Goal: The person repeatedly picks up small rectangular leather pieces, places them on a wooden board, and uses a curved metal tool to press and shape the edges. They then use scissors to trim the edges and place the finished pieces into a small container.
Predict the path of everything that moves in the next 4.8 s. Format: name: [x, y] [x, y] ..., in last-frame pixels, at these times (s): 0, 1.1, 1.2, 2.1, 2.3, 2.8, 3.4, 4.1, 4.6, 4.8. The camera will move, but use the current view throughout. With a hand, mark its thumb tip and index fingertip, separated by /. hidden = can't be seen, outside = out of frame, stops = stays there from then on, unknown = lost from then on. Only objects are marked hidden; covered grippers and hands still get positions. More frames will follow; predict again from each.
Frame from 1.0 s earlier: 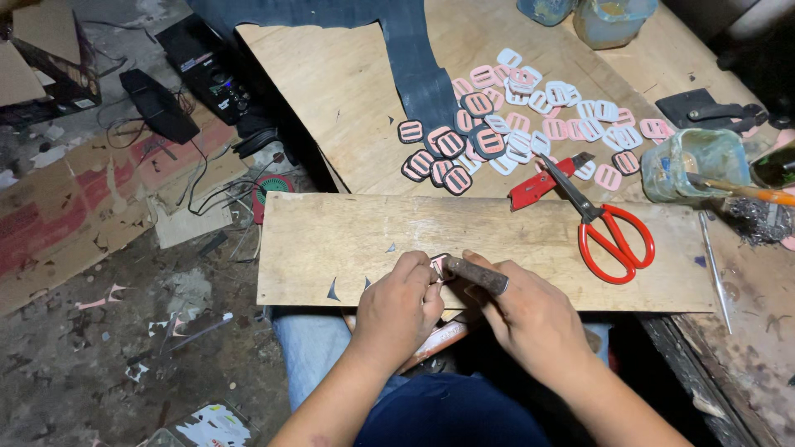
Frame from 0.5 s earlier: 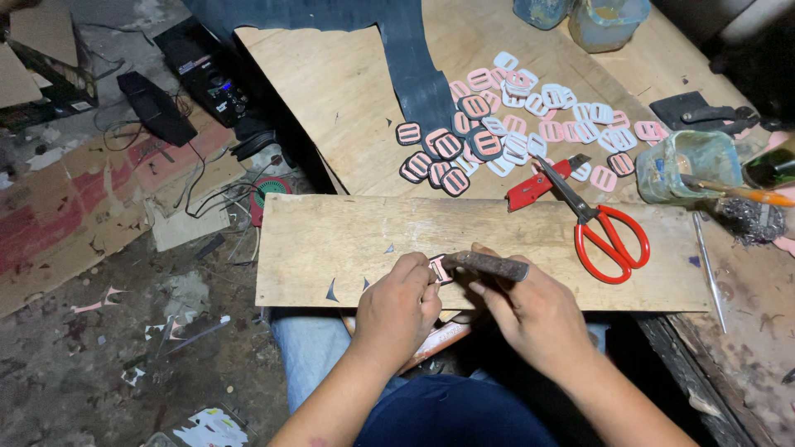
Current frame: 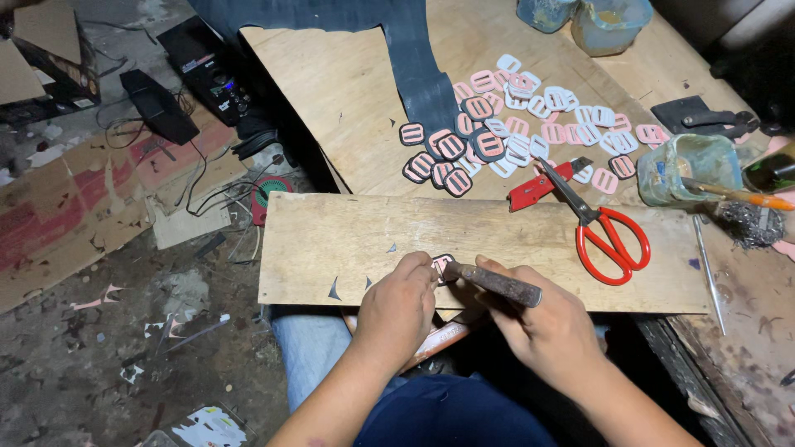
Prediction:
wooden-handled cobbler's hammer: [484, 279] [469, 250] [475, 258] [537, 272] stops
red-handled scissors: [591, 221] [591, 221] [591, 221] [591, 221] [591, 221] [591, 221] [591, 221] [591, 221] [584, 224] [507, 324]
leather-wrapped pink buckle: [442, 268] [442, 270] [442, 269] [469, 261] [490, 226] outside stops
leather-backed pink buckle: [457, 183] [457, 183] [457, 183] [457, 183] [457, 183] [457, 183] [458, 180] [455, 254] [443, 270] [442, 266]
left hand: [433, 286]/[437, 277] [434, 292]/[435, 280] [434, 290]/[434, 280] [457, 250]/[464, 251] [453, 215]/[441, 221] [455, 225]/[440, 223] [453, 221]/[439, 217] [456, 255]/[450, 237] [432, 269]/[430, 253] [429, 264]/[426, 254]
right hand: [488, 310]/[477, 269] [465, 278]/[464, 249] [466, 279]/[465, 249] [488, 262]/[488, 243] [507, 214]/[503, 204] outside [455, 195]/[467, 173] [553, 250]/[552, 229] [596, 266]/[606, 247] [510, 346]/[502, 323]

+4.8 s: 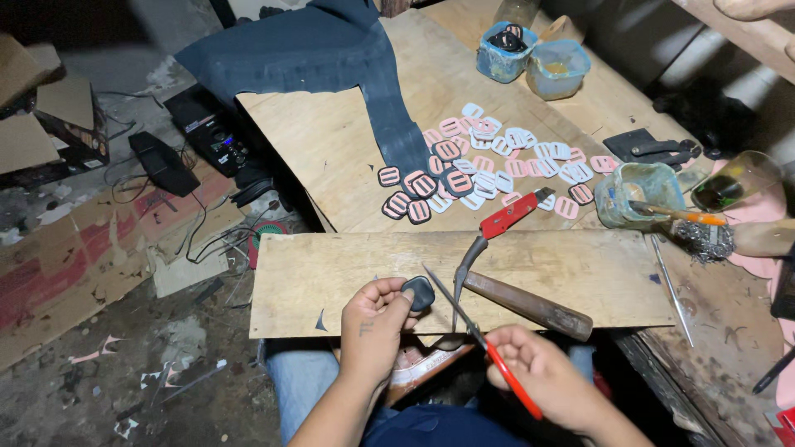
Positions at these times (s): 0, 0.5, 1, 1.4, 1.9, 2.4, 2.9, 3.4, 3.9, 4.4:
red-handled scissors: [486, 346] [472, 365] [470, 372] [465, 371] stops
right hand: [490, 368]/[482, 346] [492, 378]/[463, 386] [476, 386]/[465, 391] [467, 386]/[461, 391] [461, 387]/[456, 388] [466, 383]/[462, 394] [475, 386]/[455, 396] [467, 389]/[457, 394] stops

